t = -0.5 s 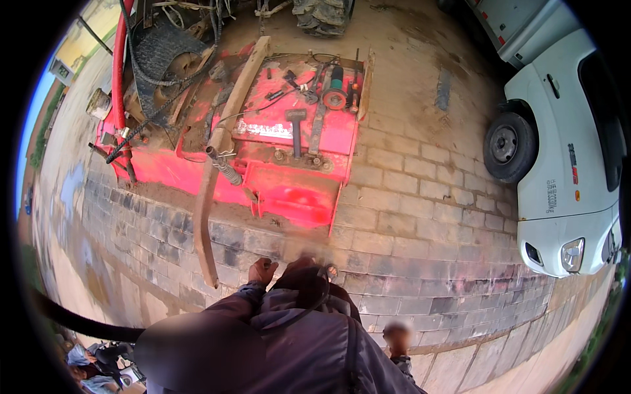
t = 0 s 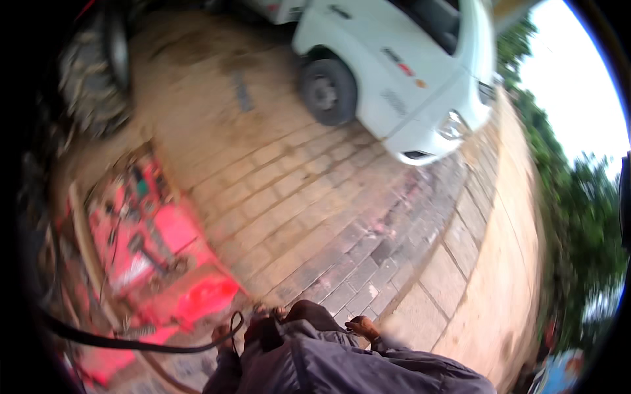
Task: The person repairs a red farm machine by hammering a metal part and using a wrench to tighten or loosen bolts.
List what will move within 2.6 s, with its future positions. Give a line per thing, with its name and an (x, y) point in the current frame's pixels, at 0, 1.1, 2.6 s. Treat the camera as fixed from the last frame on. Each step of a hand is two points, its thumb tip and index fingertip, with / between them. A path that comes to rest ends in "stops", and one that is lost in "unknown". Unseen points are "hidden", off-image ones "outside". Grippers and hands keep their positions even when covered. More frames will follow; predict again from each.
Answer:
long screwdriver with black and orange handle: (161, 180) (161, 180) (166, 163)
left hand: (227, 324)/(227, 327) (217, 247)/(215, 253) (185, 214)/(193, 224)
right hand: (348, 324)/(350, 329) (371, 235)/(371, 237) (273, 85)/(274, 82)

